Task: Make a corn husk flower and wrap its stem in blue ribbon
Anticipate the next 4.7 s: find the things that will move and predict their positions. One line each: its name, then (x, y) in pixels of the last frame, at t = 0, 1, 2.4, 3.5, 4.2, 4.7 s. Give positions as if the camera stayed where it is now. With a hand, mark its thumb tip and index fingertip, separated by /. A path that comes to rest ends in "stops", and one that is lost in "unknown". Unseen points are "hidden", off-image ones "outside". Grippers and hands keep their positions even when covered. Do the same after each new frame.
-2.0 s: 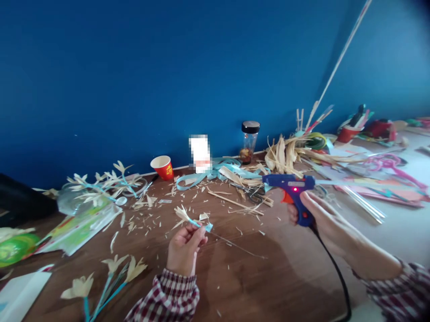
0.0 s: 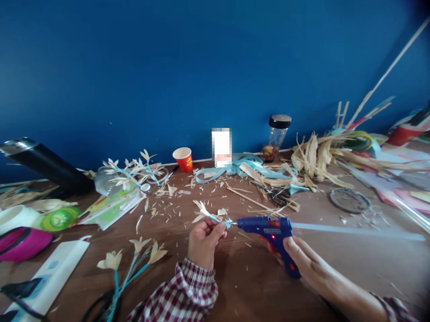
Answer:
blue hot glue gun: (272, 232) (274, 232) (276, 233) (355, 204) (358, 208) (358, 208)
right hand: (282, 237)/(269, 250) (282, 237)/(267, 243) (284, 239)/(270, 246) (360, 218)/(360, 208) (259, 231)/(254, 223) (233, 221)/(232, 231)

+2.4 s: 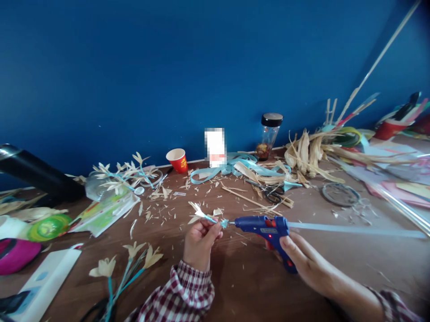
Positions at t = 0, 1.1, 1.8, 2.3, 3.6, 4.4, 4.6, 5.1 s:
blue hot glue gun: (270, 231) (345, 198) (347, 201) stops
right hand: (277, 236)/(265, 243) (349, 212)/(349, 201) (252, 230)/(247, 221) (227, 220)/(226, 231) (232, 221)/(230, 231) (232, 222)/(233, 239) (231, 221)/(231, 239) (231, 225)/(231, 236)

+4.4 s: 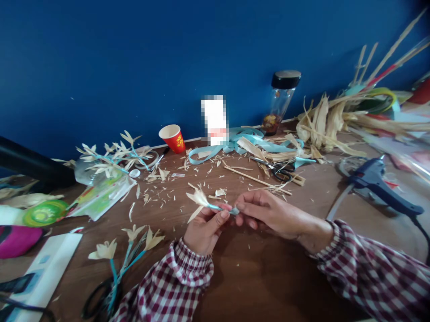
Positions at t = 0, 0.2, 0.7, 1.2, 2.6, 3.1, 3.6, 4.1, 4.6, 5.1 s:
corn husk flower with blue-wrapped stem: (209, 206) (210, 204) (209, 201) (209, 202) (207, 200) (208, 199) (207, 195) (207, 199) stops
left hand: (231, 212)/(228, 209) (230, 211)/(227, 209) (229, 206)/(225, 209) (228, 208)/(225, 213) (227, 205)/(220, 215) (229, 205)/(226, 202) (230, 210)/(223, 207) (231, 211)/(222, 210) stops
right hand: (236, 204)/(238, 222) (236, 203)/(236, 221) (236, 207)/(235, 219) (235, 208)/(237, 217) (238, 215)/(233, 217) (236, 212)/(236, 219) (234, 208)/(237, 214) (234, 211)/(235, 217) (234, 209)/(235, 216) (230, 212)/(232, 213)

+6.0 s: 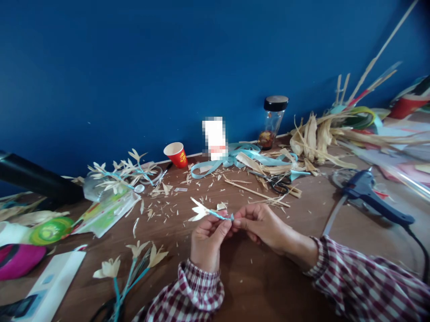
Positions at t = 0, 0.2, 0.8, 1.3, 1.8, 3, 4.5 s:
left hand: (231, 220)/(225, 217) (230, 219)/(225, 218) (234, 222)/(227, 225) (235, 222)/(228, 225) (231, 220)/(223, 227) (228, 219)/(224, 217) (225, 216)/(223, 217)

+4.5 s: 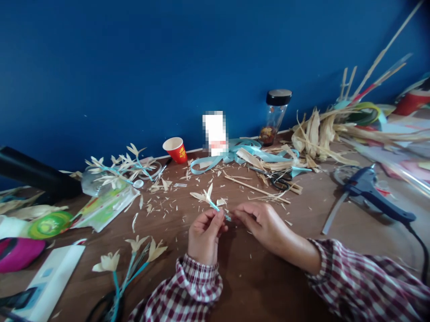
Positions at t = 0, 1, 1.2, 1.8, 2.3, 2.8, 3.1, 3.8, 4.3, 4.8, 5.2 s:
corn husk flower with blue-wrapped stem: (212, 204) (215, 208) (210, 206) (214, 209) (214, 205) (212, 206) (212, 207) (208, 213) (212, 208) (209, 210) (214, 205)
left hand: (225, 212)/(222, 213) (229, 218)/(224, 223) (226, 214)/(221, 220) (225, 213)/(224, 213) (219, 210)/(220, 208) (221, 211)/(220, 210) (219, 212)/(220, 207) (220, 212)/(218, 215) (219, 212)/(219, 207) (220, 215)/(215, 221) (223, 212)/(220, 204)
right hand: (236, 214)/(235, 224) (235, 221)/(237, 229) (232, 224)/(234, 228) (235, 226)/(240, 235) (232, 221)/(237, 235) (232, 221)/(237, 233) (232, 220)/(236, 234) (230, 227)/(235, 239) (232, 221)/(236, 234) (229, 228)/(234, 240) (231, 218)/(236, 231)

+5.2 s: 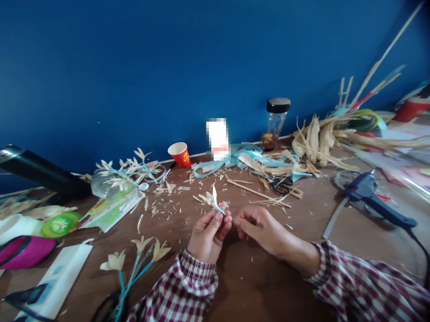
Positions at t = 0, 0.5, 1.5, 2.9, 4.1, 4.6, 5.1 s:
corn husk flower with blue-wrapped stem: (216, 207) (216, 206) (216, 208) (219, 205) (216, 203) (221, 203) (228, 205)
left hand: (225, 213)/(222, 206) (225, 214)/(224, 216) (226, 216)/(224, 213) (231, 220)/(235, 219) (227, 219)/(230, 220) (231, 223)/(236, 227) (238, 225)/(241, 226)
right hand: (233, 220)/(238, 232) (231, 226)/(236, 238) (230, 222)/(236, 236) (230, 221)/(236, 236) (228, 228)/(232, 234) (230, 223)/(232, 218) (235, 212)/(231, 217)

